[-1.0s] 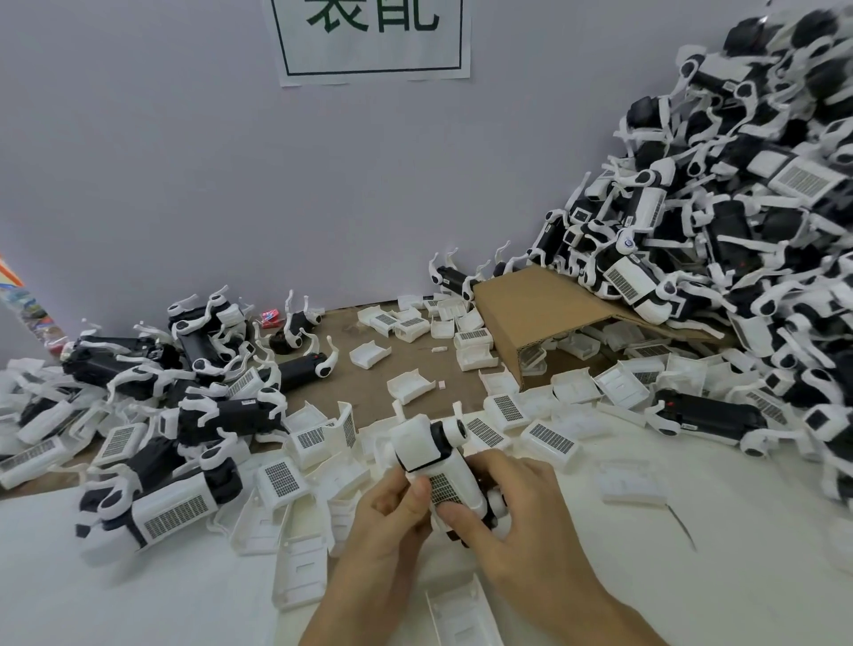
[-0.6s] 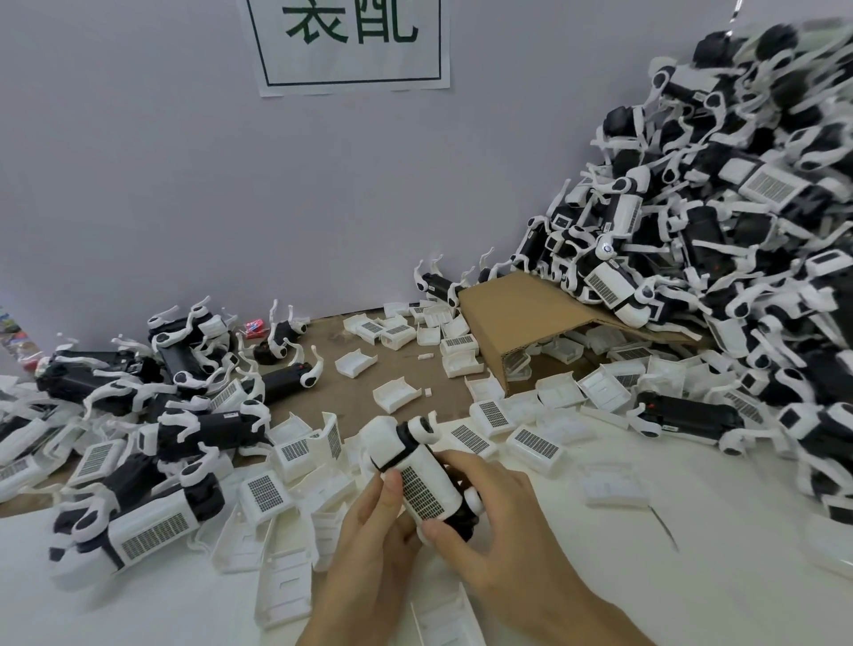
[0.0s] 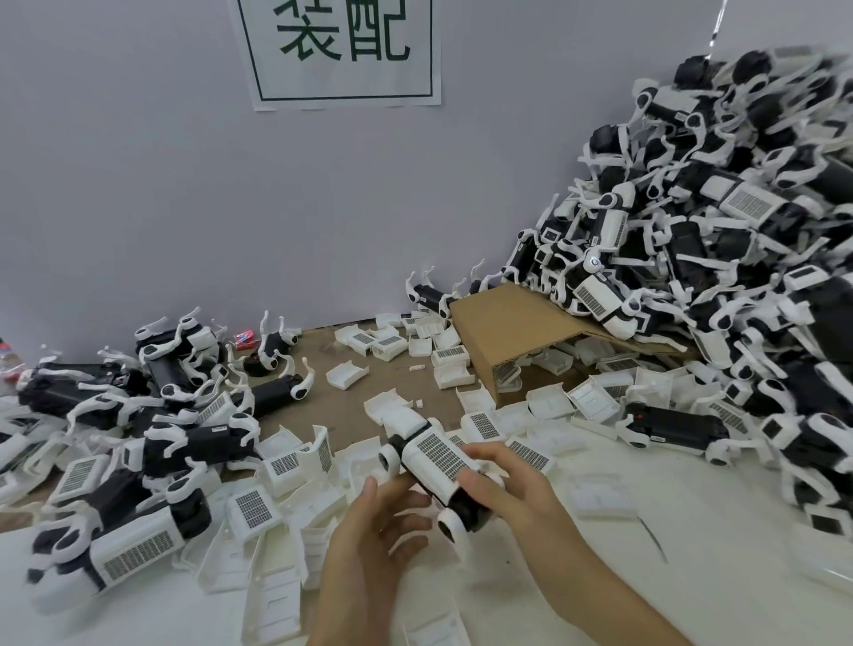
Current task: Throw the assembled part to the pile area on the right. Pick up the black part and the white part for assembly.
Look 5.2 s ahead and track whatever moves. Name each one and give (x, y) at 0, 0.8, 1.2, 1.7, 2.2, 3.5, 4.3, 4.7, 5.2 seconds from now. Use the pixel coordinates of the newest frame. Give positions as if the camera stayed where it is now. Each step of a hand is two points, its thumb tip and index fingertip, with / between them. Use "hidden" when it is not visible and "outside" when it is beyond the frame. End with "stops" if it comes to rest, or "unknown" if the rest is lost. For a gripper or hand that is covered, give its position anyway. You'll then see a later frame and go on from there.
assembled black and white toy robot dog: (437, 469) outside hidden hidden hidden hidden hidden hidden hidden
black toy robot dog body with white legs: (273, 393) (273, 393) (273, 393) (258, 392) (385, 425) (395, 485) (446, 501) (467, 544) (453, 501)
white cover with grid pattern: (461, 453) (461, 453) (461, 453) (461, 453) (461, 453) (503, 466) (459, 491) (482, 533) (478, 501)
left hand: (374, 479)/(426, 486) (364, 473)/(408, 512) (366, 475)/(401, 495) (364, 481)/(388, 503) (381, 477)/(415, 487) (374, 484)/(422, 468) (435, 499)/(464, 497) (455, 509)/(477, 532) (445, 509)/(461, 487)
right hand: (453, 478)/(451, 463) (576, 148)/(557, 138) (446, 388)/(448, 344) (297, 383)/(291, 361) (414, 353)/(391, 358) (510, 442)/(487, 439) (489, 507)/(429, 492) (487, 500)/(451, 503) (477, 471)/(481, 446)

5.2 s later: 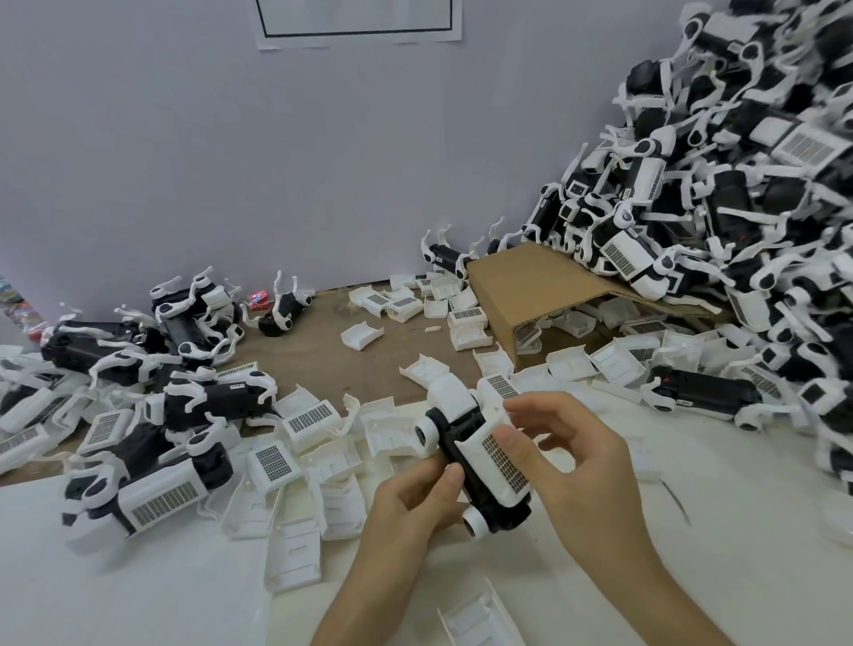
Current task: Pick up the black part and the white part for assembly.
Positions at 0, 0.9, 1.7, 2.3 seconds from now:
black toy robot dog body with white legs: (475, 459) (482, 471) (493, 476) (500, 476)
white cover with grid pattern: (497, 461) (485, 474) stops
left hand: (464, 467)/(480, 447) (493, 501)/(498, 463) (496, 498)/(507, 468) (463, 476)/(473, 461)
right hand: (499, 430)/(504, 406) (482, 437)/(467, 472) (483, 454)/(512, 458) (515, 442)/(502, 403)

